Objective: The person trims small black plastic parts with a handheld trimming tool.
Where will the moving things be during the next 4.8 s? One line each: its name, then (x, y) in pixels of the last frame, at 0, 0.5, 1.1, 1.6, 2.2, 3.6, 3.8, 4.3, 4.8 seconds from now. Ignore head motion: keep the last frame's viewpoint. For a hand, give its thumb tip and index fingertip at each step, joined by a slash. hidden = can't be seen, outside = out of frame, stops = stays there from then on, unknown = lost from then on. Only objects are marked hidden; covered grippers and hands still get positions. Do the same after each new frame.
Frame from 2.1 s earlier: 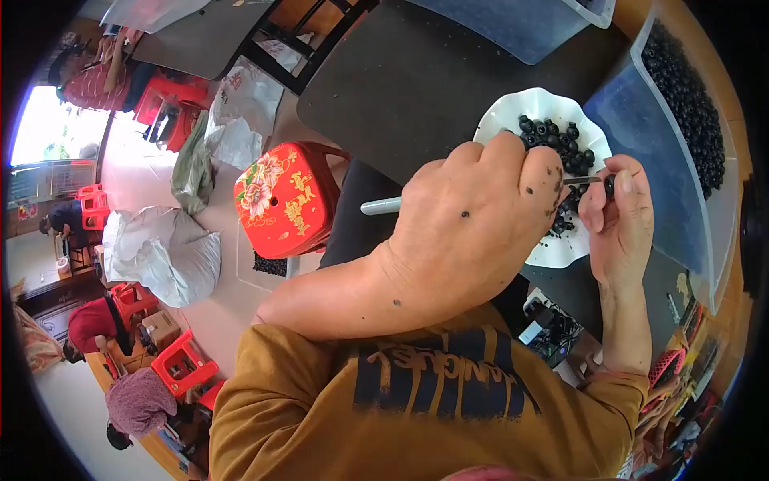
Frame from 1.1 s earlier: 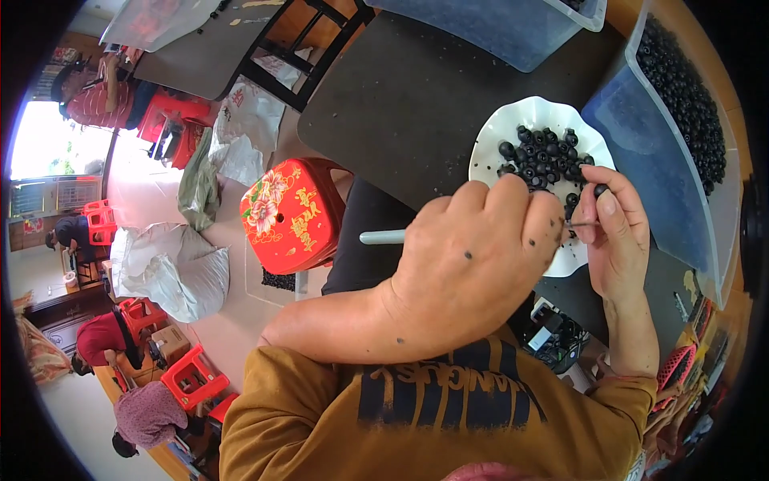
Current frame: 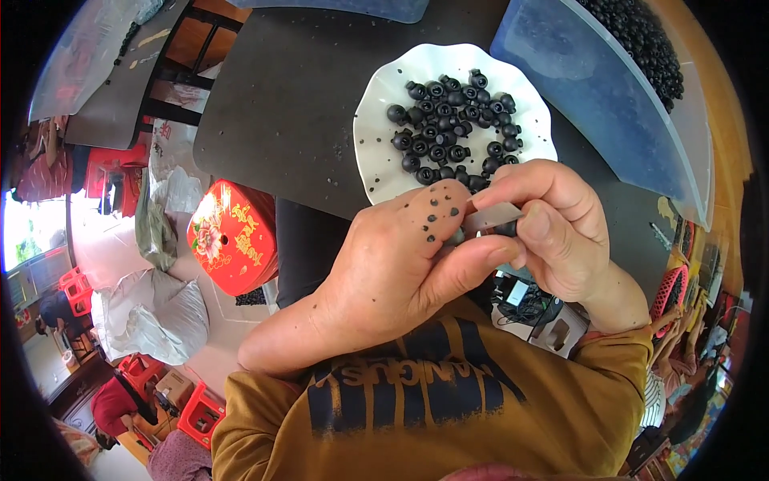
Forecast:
trimming knife with pale green handle: (466, 230) (464, 220) (473, 225) (469, 253) (427, 223) (461, 244) (443, 202) (438, 201) (470, 219)
small round black plastic part: hidden hidden hidden hidden hidden (497, 165) (527, 161) (521, 187) (540, 228)
left hand: (510, 263)/(465, 238) (502, 244)/(471, 221) (506, 248)/(470, 217) (506, 282)/(468, 241) (439, 249)/(436, 252) (492, 269)/(465, 266) (487, 226)/(461, 237) (503, 235)/(466, 216) (534, 277)/(480, 232)
right hand: (537, 214)/(486, 194) (532, 203)/(484, 195) (533, 223)/(494, 212) (528, 233)/(482, 222) (484, 242)/(449, 239) (521, 175)/(523, 168) (534, 172)/(523, 160) (549, 181)/(513, 140) (571, 231)/(540, 202)

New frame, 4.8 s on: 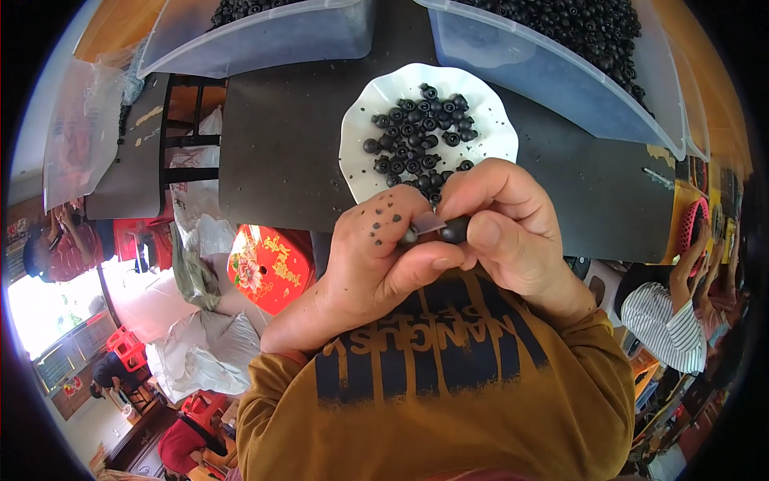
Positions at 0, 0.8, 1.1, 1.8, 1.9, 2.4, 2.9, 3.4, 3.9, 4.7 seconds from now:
trimming knife with pale green handle: (415, 231) (431, 224) (440, 226) (444, 240) (443, 240) (400, 244) (392, 238) (409, 249) (407, 248) (423, 248)
small round black plastic part: (455, 230) (454, 224) (457, 229) (452, 238) (450, 237) (436, 232) (421, 244) (421, 250) (415, 249) (420, 242)
left hand: (460, 264)/(432, 235) (471, 253)/(441, 232) (467, 253)/(438, 223) (461, 263)/(432, 230) (459, 262)/(428, 230) (434, 289)/(397, 242) (416, 264)/(421, 253) (435, 284)/(406, 244) (435, 282)/(401, 240) (444, 268)/(409, 236)
right hand: (481, 226)/(454, 210) (479, 223)/(456, 204) (478, 228)/(459, 210) (472, 239)/(451, 222) (470, 236)/(451, 223) (460, 227)/(438, 218) (443, 242)/(422, 231) (445, 237)/(420, 231) (438, 239)/(417, 232) (439, 241)/(423, 230)

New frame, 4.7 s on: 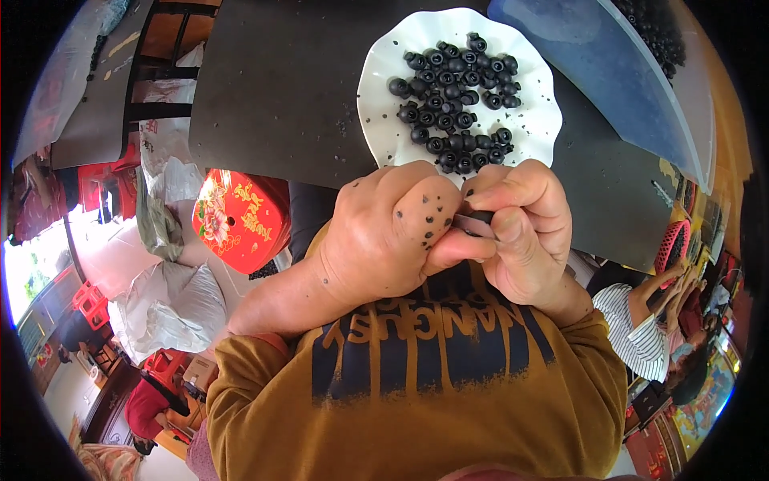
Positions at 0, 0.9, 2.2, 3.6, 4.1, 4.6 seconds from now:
trimming knife with pale green handle: (464, 224) (363, 236) (424, 184) (452, 213) stops
small round black plastic part: (502, 136) (502, 136) (477, 194) (481, 216) stops
left hand: (488, 253)/(446, 206) (374, 255)/(375, 248) (454, 201)/(454, 218) (496, 254)/(455, 211) (495, 260)/(448, 211) (498, 254)/(446, 209)
right hand: (504, 223)/(486, 205) outside (483, 215)/(472, 165) (507, 218)/(474, 195) (507, 215)/(469, 196) (508, 216)/(479, 196)

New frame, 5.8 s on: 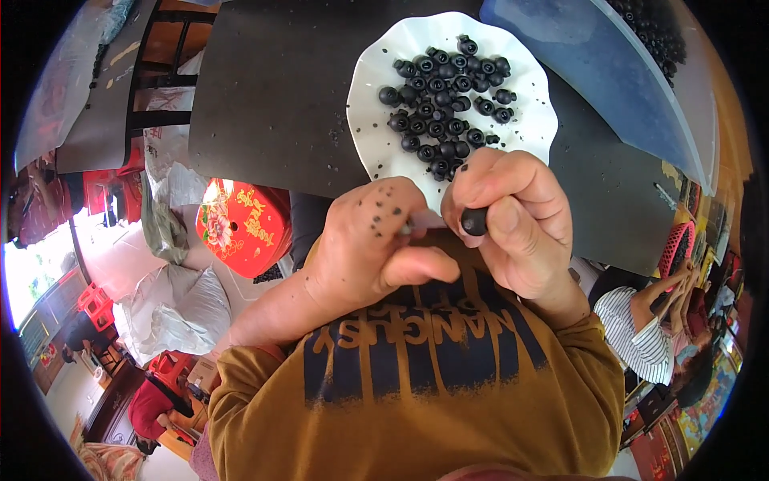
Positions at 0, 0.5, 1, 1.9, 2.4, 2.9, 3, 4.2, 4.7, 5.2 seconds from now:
trimming knife with pale green handle: (412, 225) (422, 207) (414, 205) (402, 203) (424, 217) (432, 218) (432, 217) (441, 228) (421, 227) (398, 225)
small round black plastic part: (476, 221) (452, 236) hidden hidden hidden hidden hidden hidden hidden hidden
small round black plastic part: (476, 138) (476, 138) (476, 138) (488, 147) (496, 203) (462, 221) (462, 221) (446, 218) (444, 214) hidden
left hand: (462, 287)/(414, 231) (435, 232)/(428, 240) (363, 228)/(372, 247) (412, 215)/(408, 241) (471, 248)/(446, 220) (478, 260)/(439, 222) (480, 260)/(437, 221) (473, 257)/(424, 219) (342, 240)/(357, 231) (424, 244)/(406, 251)
right hand: (500, 212)/(470, 202) (479, 218)/(450, 214) unknown

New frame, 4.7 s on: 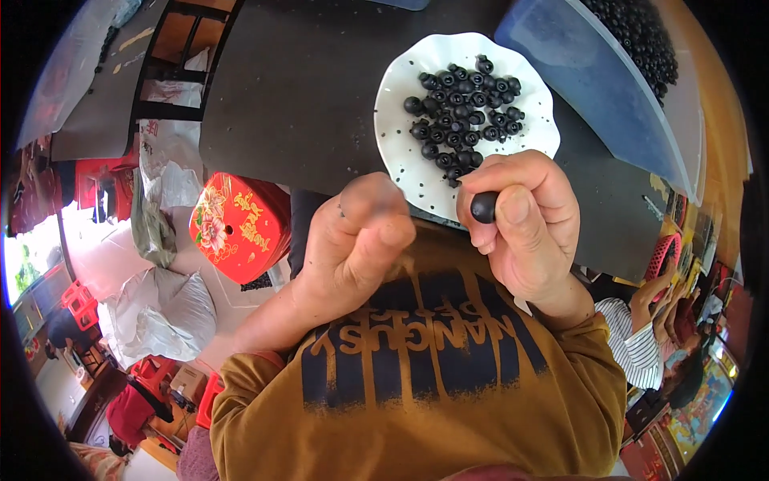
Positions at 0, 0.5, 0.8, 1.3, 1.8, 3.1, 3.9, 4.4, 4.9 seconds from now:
trimming knife with pale green handle: (443, 226) (422, 225) (392, 217) (418, 211) (406, 205) (442, 230) (442, 231) (445, 240) (406, 231)
small round black plastic part: (477, 118) (477, 118) (477, 118) (473, 116) (500, 165) (462, 228) (458, 233) stops
left hand: (390, 228)/(386, 227) (448, 241)/(426, 250) (426, 227)/(415, 240) (448, 223)/(433, 236) (449, 215)/(429, 216) (480, 266)/(432, 227) (478, 267)/(430, 229) (475, 256)/(423, 227) (454, 281)/(402, 227)
right hand: (516, 203)/(474, 189) outside (532, 39)/(519, 37) (483, 129)/(483, 117) (529, 145)/(489, 143) (482, 207)/(471, 207) (479, 211)/(469, 224) (477, 212)/(469, 224) (484, 198)/(456, 220)

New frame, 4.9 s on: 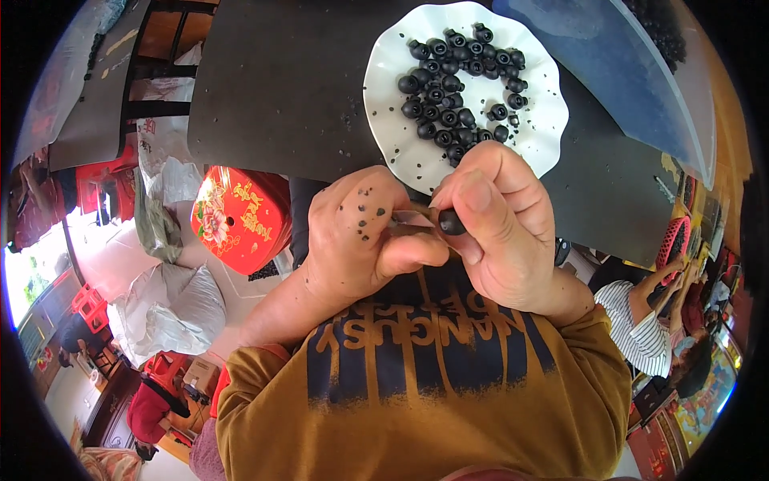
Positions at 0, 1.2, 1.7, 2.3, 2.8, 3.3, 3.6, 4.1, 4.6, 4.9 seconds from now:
trimming knife with pale green handle: (402, 218) (432, 223) (431, 217) (402, 222) (300, 181) (341, 204) (363, 208) (365, 203) (327, 184) (340, 189)
small round black plastic part: (452, 221) (442, 224) (437, 212) outside hidden hidden hidden hidden hidden hidden
left hand: (457, 273)/(398, 213) (467, 251)/(411, 209) (466, 242)/(412, 207) (447, 260)/(404, 226) (324, 145)/(326, 154) (308, 144)/(328, 187) (337, 146)/(351, 192) (340, 140)/(352, 186) (310, 138)/(324, 177) (330, 145)/(339, 184)
right hand: (487, 180)/(457, 206) (468, 190)/(449, 207) (461, 171)/(446, 193) outside (537, 128)/(495, 52) unknown

